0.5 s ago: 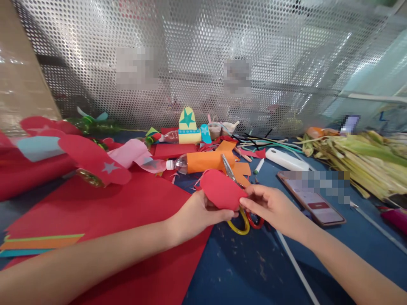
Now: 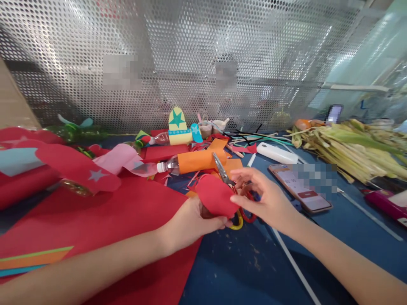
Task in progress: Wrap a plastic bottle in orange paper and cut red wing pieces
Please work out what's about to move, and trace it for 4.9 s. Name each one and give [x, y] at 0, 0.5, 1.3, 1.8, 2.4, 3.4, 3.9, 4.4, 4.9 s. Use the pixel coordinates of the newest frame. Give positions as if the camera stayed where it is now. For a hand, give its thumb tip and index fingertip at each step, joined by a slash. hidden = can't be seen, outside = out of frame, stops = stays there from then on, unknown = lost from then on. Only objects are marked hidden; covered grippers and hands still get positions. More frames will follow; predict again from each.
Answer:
red paper wing cutout: [218, 196] [224, 204] [226, 208] [229, 222] [225, 178] [223, 173] [224, 173] [218, 181] [214, 186]
left hand: [231, 222]/[230, 211] [225, 203]/[234, 210] [224, 202]/[222, 191] [221, 200]/[224, 200] [225, 202]/[226, 207] [221, 198]/[215, 205] [217, 192]/[216, 197] [217, 193]/[213, 207] [218, 193]/[219, 197]
right hand: [232, 196]/[231, 181] [233, 193]/[233, 194] [231, 197]/[234, 193] [230, 204]/[226, 197] [227, 200]/[227, 196] [232, 193]/[238, 199] [232, 191]/[239, 200] [233, 193]/[238, 190] [230, 199]/[229, 194]

